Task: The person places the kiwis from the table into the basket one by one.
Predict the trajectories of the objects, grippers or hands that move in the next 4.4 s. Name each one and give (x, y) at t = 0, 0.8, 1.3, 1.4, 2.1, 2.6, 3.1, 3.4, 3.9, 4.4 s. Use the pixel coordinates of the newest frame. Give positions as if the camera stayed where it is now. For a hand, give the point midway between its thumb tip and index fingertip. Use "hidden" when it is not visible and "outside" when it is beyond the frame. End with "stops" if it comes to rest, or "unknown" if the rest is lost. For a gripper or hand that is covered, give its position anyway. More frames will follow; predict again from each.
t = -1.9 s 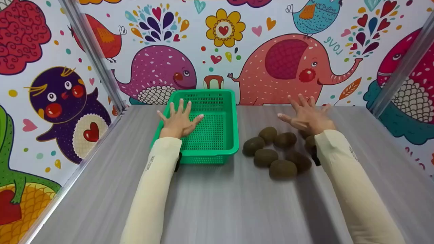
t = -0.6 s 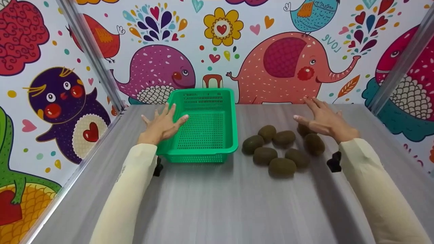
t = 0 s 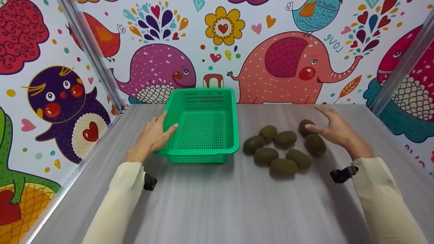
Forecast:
brown kiwi: (315, 144) (315, 144) (315, 144) (315, 144) (313, 144) (312, 142) (310, 136) (308, 134) (301, 131) (294, 124)
left hand: (170, 121) (154, 135) (154, 138) stops
right hand: (308, 118) (318, 134) (320, 139) (320, 139) (317, 143) (316, 142) (315, 138) (312, 135) (304, 131) (295, 124)

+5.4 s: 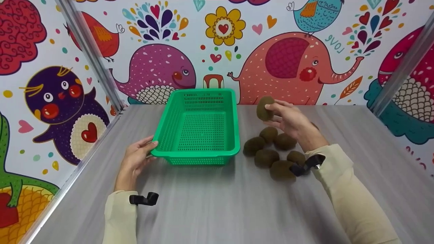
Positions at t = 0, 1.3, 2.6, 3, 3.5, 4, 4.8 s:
brown kiwi: (266, 108) (226, 110) (213, 121) (213, 122) (186, 121) stops
right hand: (268, 106) (225, 108) (216, 119) (216, 120) (215, 118) (217, 117) (240, 120)

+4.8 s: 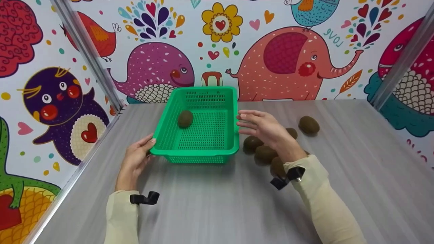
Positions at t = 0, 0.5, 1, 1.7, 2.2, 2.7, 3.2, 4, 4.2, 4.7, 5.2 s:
brown kiwi: (299, 156) (299, 156) (299, 156) (299, 156) (299, 156) (299, 156) (299, 156) (299, 155) (299, 154) (301, 144) (295, 134)
right hand: (239, 117) (257, 118) (280, 120) (294, 127) (299, 133) (299, 142) (297, 149) (294, 155) (295, 154) (297, 142) (295, 131)

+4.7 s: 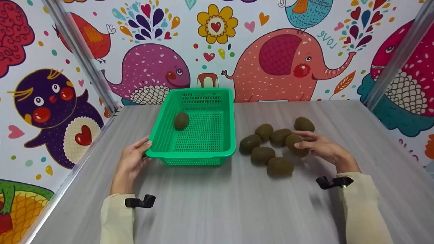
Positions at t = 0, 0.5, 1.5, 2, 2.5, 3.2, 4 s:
brown kiwi: (296, 145) (290, 135) (280, 129) (269, 129) (257, 121) (246, 109) (227, 104)
right hand: (293, 143) (291, 132) (281, 128) (273, 125) (262, 117) (249, 105) (227, 100)

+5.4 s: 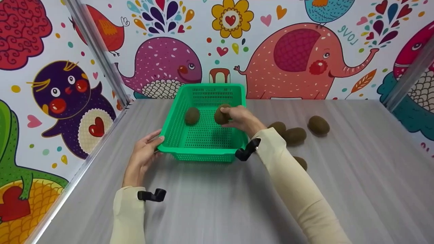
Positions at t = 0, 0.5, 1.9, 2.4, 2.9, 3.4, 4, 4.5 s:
brown kiwi: (222, 115) (218, 116) (210, 126) stops
right hand: (224, 111) (226, 113) (232, 112) (247, 118) (267, 128) (276, 143) (286, 146) (293, 152)

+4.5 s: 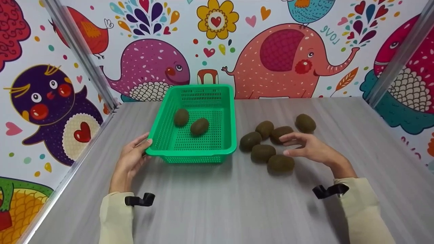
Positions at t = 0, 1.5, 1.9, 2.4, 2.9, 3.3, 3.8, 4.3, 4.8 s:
brown kiwi: (281, 164) (280, 165) (280, 166) (280, 158) (284, 144) (286, 137) (282, 135) (276, 136) (271, 130)
right hand: (281, 150) (279, 162) (280, 164) (282, 158) (286, 142) (289, 135) (287, 132) (282, 130) (278, 125)

